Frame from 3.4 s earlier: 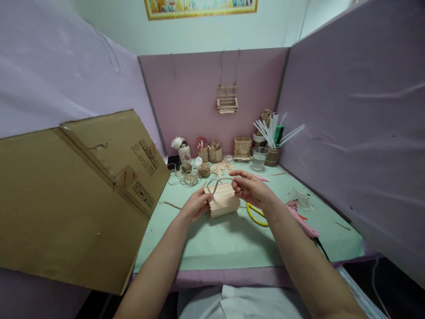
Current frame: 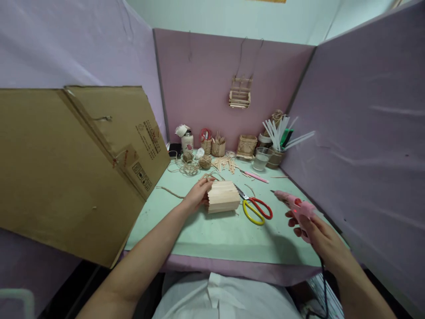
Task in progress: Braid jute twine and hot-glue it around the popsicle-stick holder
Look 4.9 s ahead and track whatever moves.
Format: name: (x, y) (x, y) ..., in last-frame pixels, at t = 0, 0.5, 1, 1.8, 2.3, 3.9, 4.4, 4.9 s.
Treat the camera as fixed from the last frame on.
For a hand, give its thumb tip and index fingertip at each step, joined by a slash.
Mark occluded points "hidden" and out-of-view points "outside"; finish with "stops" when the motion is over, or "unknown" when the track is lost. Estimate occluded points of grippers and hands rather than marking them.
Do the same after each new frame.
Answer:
pink hot glue gun: (300, 211) (247, 208) (241, 208) (239, 207) (240, 208) (240, 215) (240, 217) (241, 219)
right hand: (297, 213)/(288, 217) (247, 213)/(240, 216) (242, 216)/(236, 216) (242, 215)/(235, 219) (242, 215)/(236, 220) (243, 225)/(238, 230) unknown

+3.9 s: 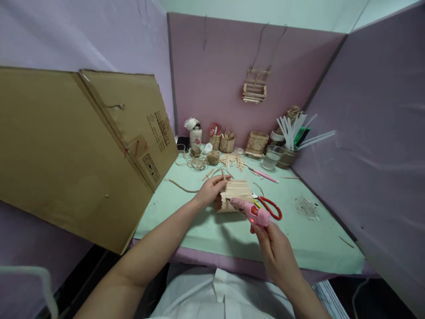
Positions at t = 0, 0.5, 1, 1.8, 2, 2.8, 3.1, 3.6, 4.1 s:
braided jute twine: (222, 170) (222, 170) (222, 170) (222, 173) (222, 173) (227, 172) (238, 190) (245, 223) (237, 223)
pink hot glue gun: (256, 214) (256, 216) (257, 218) (299, 213) (296, 218) (301, 225) stops
left hand: (230, 180)/(232, 178) (230, 180)/(232, 178) (229, 180)/(231, 177) (223, 170)/(230, 177) (219, 169)/(230, 177) unknown

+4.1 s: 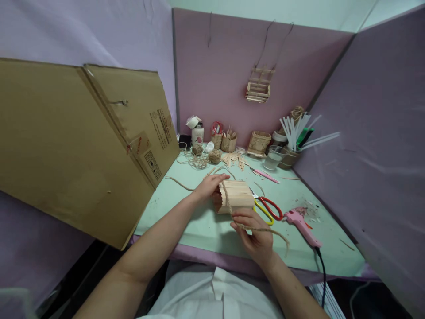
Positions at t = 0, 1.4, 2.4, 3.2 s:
popsicle-stick holder: (235, 196) (230, 187) (234, 186) (237, 186)
braided jute twine: (238, 222) (212, 208) (209, 206) (212, 203)
left hand: (229, 173)/(231, 178) (220, 165)/(220, 164) (227, 175)/(225, 181) (226, 175)/(226, 175)
right hand: (235, 224)/(233, 221) (230, 201)/(244, 172) (231, 199)/(249, 179) (233, 197)/(254, 179)

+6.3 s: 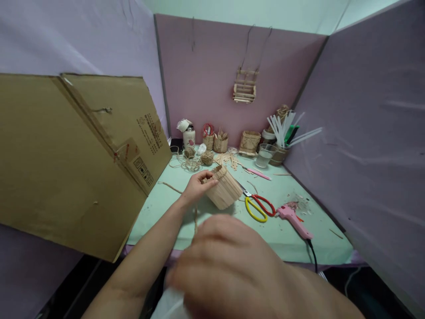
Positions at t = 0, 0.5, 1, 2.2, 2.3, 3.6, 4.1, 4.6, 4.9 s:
braided jute twine: (197, 213) (197, 212) (200, 206) (204, 201) (202, 203) (200, 209) (201, 209) stops
left hand: (219, 181)/(215, 180) (221, 179)/(218, 178) (218, 181)/(216, 181) (203, 167)/(202, 171) (201, 165)/(201, 174) (220, 180)/(213, 187) (217, 176)/(217, 182) (220, 180)/(218, 184) (220, 180)/(218, 185)
right hand: (205, 277)/(177, 267) (217, 202)/(232, 177) (222, 199)/(238, 175) (221, 198)/(244, 176) (221, 199)/(243, 176) (224, 203)/(237, 178) (223, 201)/(238, 178) (223, 200)/(242, 177) (223, 200)/(242, 176)

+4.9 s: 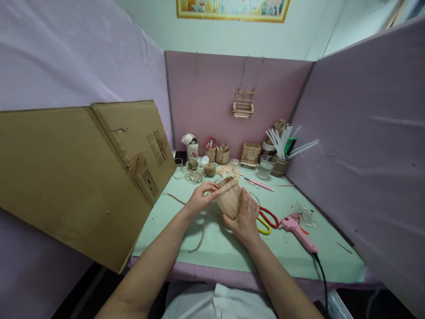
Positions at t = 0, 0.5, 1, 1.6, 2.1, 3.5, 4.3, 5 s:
braided jute twine: (206, 216) (213, 211) (214, 210) (211, 209) (209, 208) (222, 213) (233, 209) (229, 204)
left hand: (222, 191)/(220, 195) (208, 179)/(208, 183) (220, 187)/(219, 196) (222, 194)/(219, 194) (220, 194)/(216, 186) (221, 193)/(221, 192) (214, 181)/(219, 191) (209, 179)/(211, 183)
right hand: (226, 211)/(243, 187) (228, 209)/(249, 184) (229, 209)/(250, 185) (230, 209)/(251, 186) (229, 211)/(249, 185) (237, 189)/(234, 180) (226, 206)/(220, 199) (228, 205)/(224, 202)

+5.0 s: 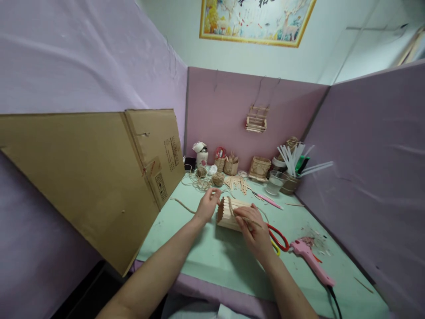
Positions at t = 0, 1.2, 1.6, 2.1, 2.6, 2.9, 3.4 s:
popsicle-stick holder: (232, 214) (239, 222) stops
braided jute twine: (239, 217) (235, 200) (233, 194) (232, 192) (232, 194) (231, 194) (229, 193)
pink hot glue gun: (311, 261) (311, 261) (311, 261) (311, 261) (309, 255) (307, 254) (317, 236)
left hand: (220, 189)/(220, 193) (228, 206)/(231, 199) (231, 203)/(232, 204) (232, 201)/(231, 205) stops
right hand: (238, 218)/(233, 214) (246, 184)/(241, 189) (237, 179)/(239, 185) (239, 181)/(238, 189) (304, 244)/(306, 242) (302, 259)/(314, 263) (314, 238)/(305, 244)

